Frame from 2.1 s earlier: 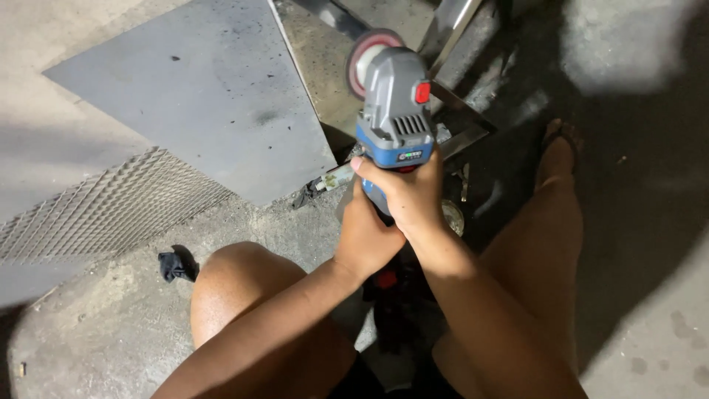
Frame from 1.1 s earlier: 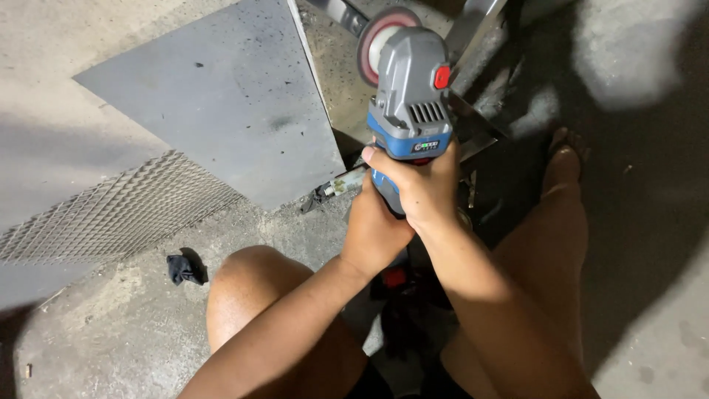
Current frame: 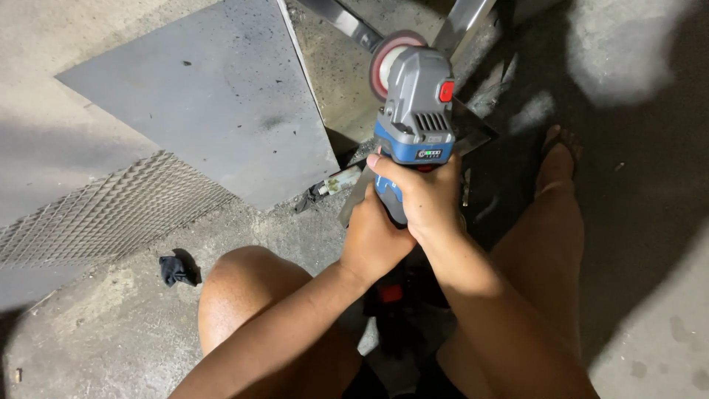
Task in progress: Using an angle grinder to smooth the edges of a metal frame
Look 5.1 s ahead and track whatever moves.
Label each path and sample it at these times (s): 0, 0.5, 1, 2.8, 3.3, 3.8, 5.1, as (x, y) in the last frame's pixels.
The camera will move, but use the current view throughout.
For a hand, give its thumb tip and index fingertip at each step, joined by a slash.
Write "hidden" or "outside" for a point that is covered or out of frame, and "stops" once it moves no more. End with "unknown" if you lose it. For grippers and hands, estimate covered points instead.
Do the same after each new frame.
blue and gray cordless angle grinder: (413, 142) (423, 145) (421, 144) (400, 137) (402, 136) (416, 136) (417, 146)
left hand: (430, 218)/(386, 186) (417, 223)/(381, 186) (407, 222)/(376, 182) (424, 203)/(370, 167) (427, 203)/(370, 170) (429, 212)/(373, 178) (416, 218)/(372, 183)
right hand: (363, 161)/(389, 142) (376, 151)/(406, 139) (371, 146)/(396, 137) (372, 149)/(422, 100) (363, 154)/(420, 116) (365, 139)/(425, 118) (368, 143)/(416, 133)

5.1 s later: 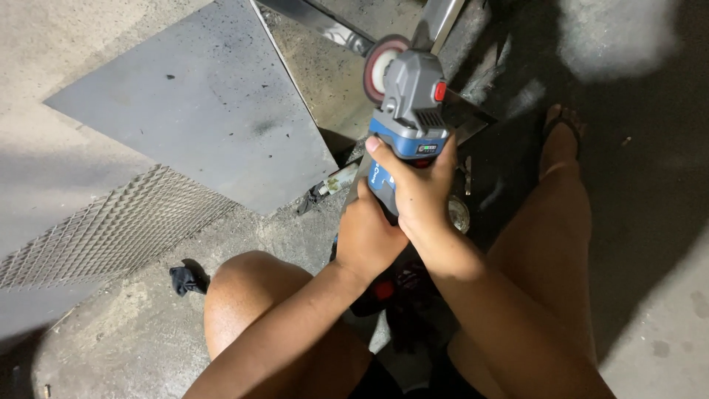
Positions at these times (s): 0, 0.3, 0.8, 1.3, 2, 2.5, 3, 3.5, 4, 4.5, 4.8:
blue and gray cordless angle grinder: (408, 137) (413, 134) (391, 129) (407, 136) (420, 141) (426, 144) (421, 141) (429, 145) (425, 144) stops
left hand: (412, 211)/(366, 178) (406, 212)/(366, 178) (419, 202)/(361, 170) (410, 209)/(364, 175) (396, 219)/(368, 180) (398, 218)/(374, 183) (406, 209)/(377, 177) (399, 214)/(377, 182) (402, 214)/(379, 181) (400, 213)/(377, 181) (405, 206)/(378, 177)
right hand: (356, 139)/(405, 125) (364, 134)/(413, 121) (337, 140)/(395, 106) (357, 138)/(406, 121) (393, 136)/(433, 131) (389, 132)/(429, 138) (383, 134)/(428, 129) (396, 134)/(434, 139) (385, 132)/(430, 132) (390, 133)/(433, 134) (381, 137)/(426, 129)

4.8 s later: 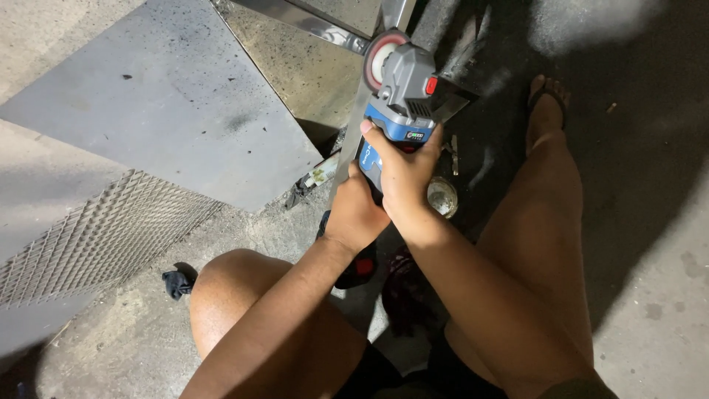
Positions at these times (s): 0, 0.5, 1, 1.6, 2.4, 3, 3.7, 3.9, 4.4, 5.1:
blue and gray cordless angle grinder: (397, 124) (397, 127) (392, 129) (380, 132) (390, 130) (387, 132) (385, 135) (382, 135) (386, 139) (379, 143)
left hand: (387, 191)/(358, 163) (386, 196)/(356, 166) (382, 198)/(353, 169) (388, 197)/(348, 168) (391, 198)/(354, 168) (381, 200)/(350, 172) (383, 202)/(347, 172) (389, 198)/(347, 169) (378, 206)/(345, 177) (377, 209)/(341, 179)
right hand: (353, 121)/(400, 109) (352, 123)/(400, 112) (349, 127)/(396, 114) (338, 139)/(386, 112) (346, 134)/(390, 112) (346, 133)/(397, 116) (355, 143)/(396, 112) (343, 144)/(389, 111) (344, 140)/(392, 122) (338, 146)/(386, 125)

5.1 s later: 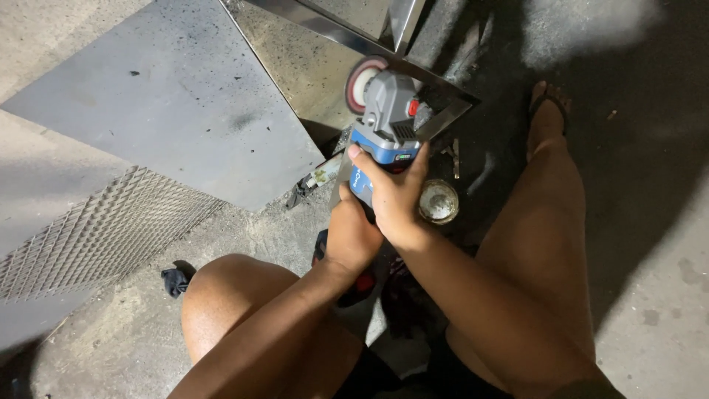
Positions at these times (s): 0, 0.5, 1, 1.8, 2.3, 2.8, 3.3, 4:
blue and gray cordless angle grinder: (382, 146) (384, 142) (372, 139) (353, 152) (357, 162) (364, 139) (370, 138) (367, 126)
left hand: (380, 212)/(344, 181) (378, 210)/(342, 179) (390, 200)/(341, 169) (392, 203)/(337, 177) (394, 222)/(336, 193) (393, 204)/(342, 176) (383, 213)/(334, 179) (382, 201)/(331, 170)
right hand: (341, 150)/(390, 129) (340, 148)/(388, 126) (328, 150)/(378, 121) (313, 169)/(363, 125) (314, 172)/(369, 138) (314, 148)/(374, 113) (320, 144)/(374, 121) (311, 129)/(366, 110)

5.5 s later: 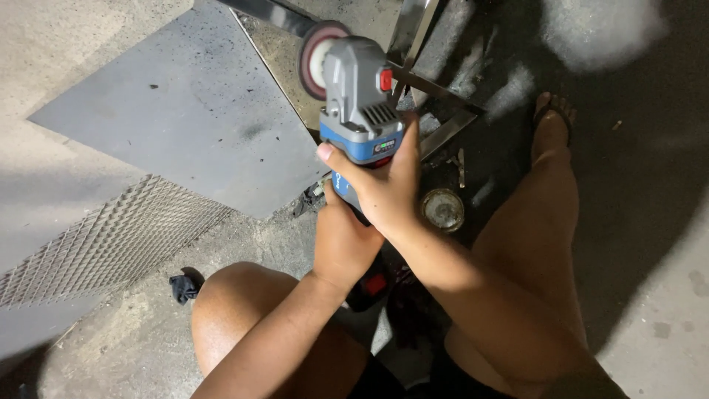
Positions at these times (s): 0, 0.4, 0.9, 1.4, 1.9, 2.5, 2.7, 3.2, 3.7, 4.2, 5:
blue and gray cordless angle grinder: (361, 136) (376, 144) (358, 144) (364, 144) (375, 149) (364, 148) (384, 144) (391, 137) (377, 131) (384, 137) (363, 137)
left hand: (391, 205)/(332, 177) (389, 218)/(339, 188) (395, 205)/(329, 180) (391, 208)/(334, 181) (389, 221)/(338, 189) (393, 217)/(335, 188) (391, 226)/(346, 189) (396, 222)/(352, 178) (397, 208)/(344, 167) (389, 218)/(345, 176) (386, 209)/(335, 172)
right hand: (312, 149)/(368, 117) (325, 147)/(376, 133) (314, 156)/(368, 116) (315, 153)/(372, 120) (339, 158)/(382, 129) (328, 160)/(375, 123) (336, 150)/(391, 133) (346, 141)/(366, 144) (326, 147)/(348, 136) (344, 145)/(358, 141) (320, 159)/(338, 131)

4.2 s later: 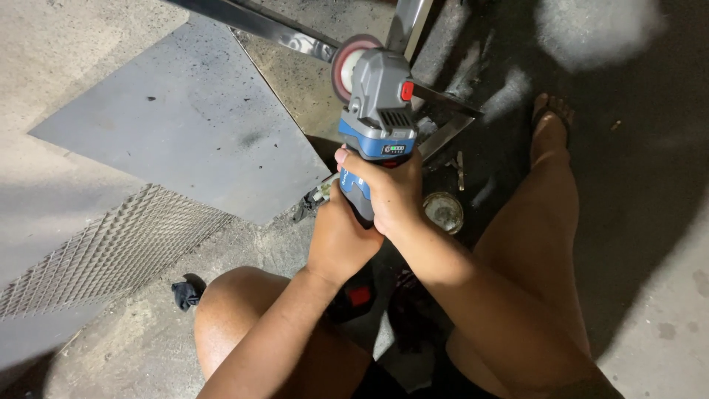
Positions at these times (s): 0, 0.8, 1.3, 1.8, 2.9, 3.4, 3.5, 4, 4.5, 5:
blue and gray cordless angle grinder: (377, 139) (356, 139) (365, 140) (378, 142) (382, 131) (397, 133) (392, 133) (390, 136) (390, 136) (351, 124)
left hand: (384, 219)/(341, 179) (381, 211)/(330, 175) (381, 215)/(335, 177) (373, 222)/(339, 182) (387, 214)/(348, 174) (390, 217)/(357, 179) (391, 214)/(356, 177) (384, 214)/(351, 176) (386, 214)/(351, 178) (383, 199)/(326, 165)
right hand: (336, 148)/(350, 144) (313, 162)/(330, 134) (326, 160)/(341, 140) (342, 151)/(354, 147) (339, 141)/(359, 136) (358, 134)/(377, 137) (352, 133)/(371, 137) (348, 142)/(370, 136) (344, 145)/(369, 133) (300, 150)/(331, 114)

